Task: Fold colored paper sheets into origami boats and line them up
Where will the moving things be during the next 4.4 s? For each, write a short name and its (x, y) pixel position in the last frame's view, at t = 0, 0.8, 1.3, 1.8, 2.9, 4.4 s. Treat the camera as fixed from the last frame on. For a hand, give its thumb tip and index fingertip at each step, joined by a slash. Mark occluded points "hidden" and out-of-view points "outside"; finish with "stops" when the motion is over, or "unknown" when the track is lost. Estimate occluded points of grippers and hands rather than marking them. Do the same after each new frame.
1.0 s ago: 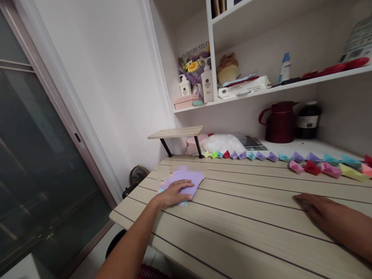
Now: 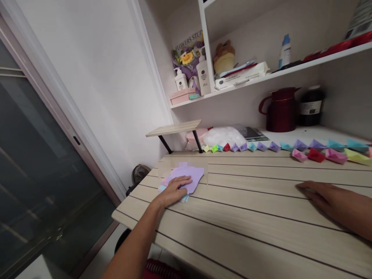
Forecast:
purple paper sheet: (187, 177) (188, 176) (184, 165) (253, 193) (291, 193) (306, 202)
left hand: (186, 192)/(194, 182) (189, 194)/(195, 183) (178, 162)/(179, 161) (238, 167)/(237, 170) (279, 185)/(278, 181) (278, 196)/(267, 178)
right hand: (305, 197)/(297, 189) (305, 196)/(297, 188) (301, 186)/(290, 178) (318, 180)/(310, 153) (316, 170)/(299, 171) (334, 180)/(309, 164)

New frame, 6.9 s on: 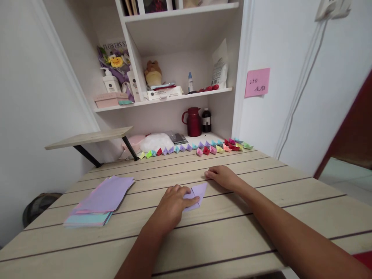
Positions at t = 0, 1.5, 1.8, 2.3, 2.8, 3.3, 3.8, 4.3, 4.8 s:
purple paper sheet: (195, 195) (183, 187) (183, 189) (192, 184) (183, 192) (194, 193) (192, 192) stops
left hand: (183, 203)/(203, 200) (182, 181)/(180, 182) (179, 181)/(179, 184) (181, 183)/(180, 186) (176, 192)/(185, 190) (175, 205)/(191, 196) (174, 209)/(193, 199) (173, 210)/(193, 198) (171, 213)/(196, 200)
right hand: (206, 174)/(208, 180) (192, 174)/(185, 174) (186, 182)/(192, 188) (192, 173)/(197, 178) (187, 194)/(186, 198) (205, 196)/(194, 191) (200, 194)/(198, 193) (196, 190)/(200, 188) (203, 181)/(203, 175)

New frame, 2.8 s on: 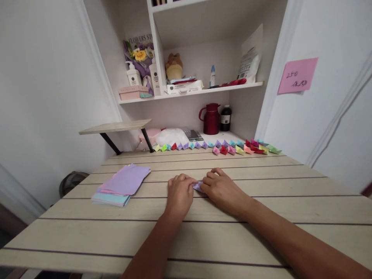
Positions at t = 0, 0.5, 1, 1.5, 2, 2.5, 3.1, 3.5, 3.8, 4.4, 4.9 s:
purple paper sheet: (199, 187) (210, 189) (207, 188) (206, 188) (207, 188) (206, 189) (206, 189) (207, 189) (209, 170) (214, 159) (211, 162)
left hand: (191, 186)/(200, 185) (190, 198)/(206, 192) (188, 201)/(208, 195) (188, 202)/(208, 194) (185, 205)/(211, 196) (191, 205)/(212, 198) (193, 207)/(213, 206) (196, 203)/(211, 205) (186, 169)/(188, 160) (192, 159)/(196, 161) (203, 164)/(201, 166)
right hand: (203, 189)/(201, 193) (221, 194)/(210, 188) (217, 191)/(214, 190) (212, 187)/(216, 186) (219, 178)/(219, 173) (209, 189)/(205, 185) (209, 194)/(208, 184) (208, 192)/(212, 188) (209, 171)/(216, 173) (216, 160)/(220, 164) (211, 165)/(217, 167)

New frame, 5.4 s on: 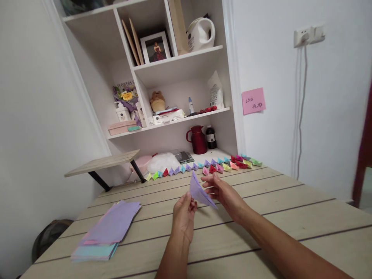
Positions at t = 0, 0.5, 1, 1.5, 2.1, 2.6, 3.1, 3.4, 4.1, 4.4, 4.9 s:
purple paper sheet: (199, 192) (201, 193) (198, 195) (198, 196) (202, 199) (205, 199) (212, 214) (209, 223) (212, 227) (213, 230) (210, 228)
left hand: (191, 193)/(191, 198) (194, 194)/(193, 197) (192, 193)/(193, 194) (191, 193)/(191, 197) (194, 194)/(195, 195) (196, 194)/(198, 196) (206, 203)/(206, 205) (199, 208)/(202, 202) (201, 226)/(209, 219) (201, 224)/(211, 222) (203, 230)/(206, 224)
right hand: (214, 173)/(203, 178) (200, 195)/(208, 196) (198, 195)/(206, 198) (204, 183)/(205, 193) (210, 180)/(207, 173) (207, 190)/(204, 174) (207, 208)/(205, 200) (211, 216)/(208, 210) (219, 221)/(207, 216) (219, 220)/(209, 223) (217, 222)/(209, 225)

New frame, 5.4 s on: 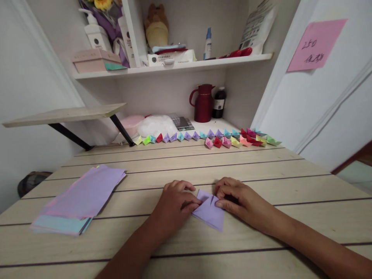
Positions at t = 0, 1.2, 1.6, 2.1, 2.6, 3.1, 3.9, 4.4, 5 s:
left hand: (197, 205)/(203, 206) (195, 210)/(207, 215) (201, 209)/(212, 204) (198, 219)/(201, 199) (203, 215)/(201, 206) (199, 204)/(198, 206) (196, 205)/(206, 183) (199, 205)/(210, 198) (200, 203)/(208, 198)
right hand: (216, 202)/(219, 206) (211, 195)/(216, 195) (217, 185)/(217, 189) (217, 207)/(215, 197) (213, 196)/(217, 201) (210, 189)/(215, 197) (208, 190)/(213, 190) (227, 188)/(212, 185) (224, 216)/(206, 204)

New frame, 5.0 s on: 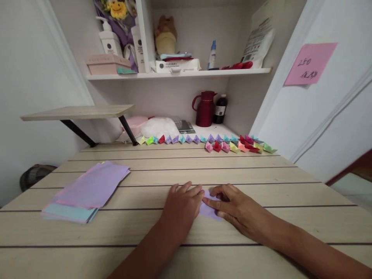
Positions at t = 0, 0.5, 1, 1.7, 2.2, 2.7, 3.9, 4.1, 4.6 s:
purple paper sheet: (209, 206) (206, 202) (206, 203) (197, 209) (199, 206) (200, 204) (192, 200) (192, 201) (196, 195)
left hand: (199, 202)/(206, 197) (187, 206)/(206, 195) (195, 209)/(206, 196) (191, 189)/(190, 183) (191, 200)/(194, 200) (196, 195)/(192, 197) (169, 179)/(173, 169) (178, 190)/(190, 190) (196, 211)/(197, 204)
right hand: (220, 213)/(204, 202) (220, 212)/(195, 207) (218, 190)/(210, 189) (202, 207)/(204, 202) (201, 204)/(202, 194) (200, 199)/(196, 177) (199, 204)/(200, 213) (199, 205)/(200, 212) (204, 200)/(204, 200)

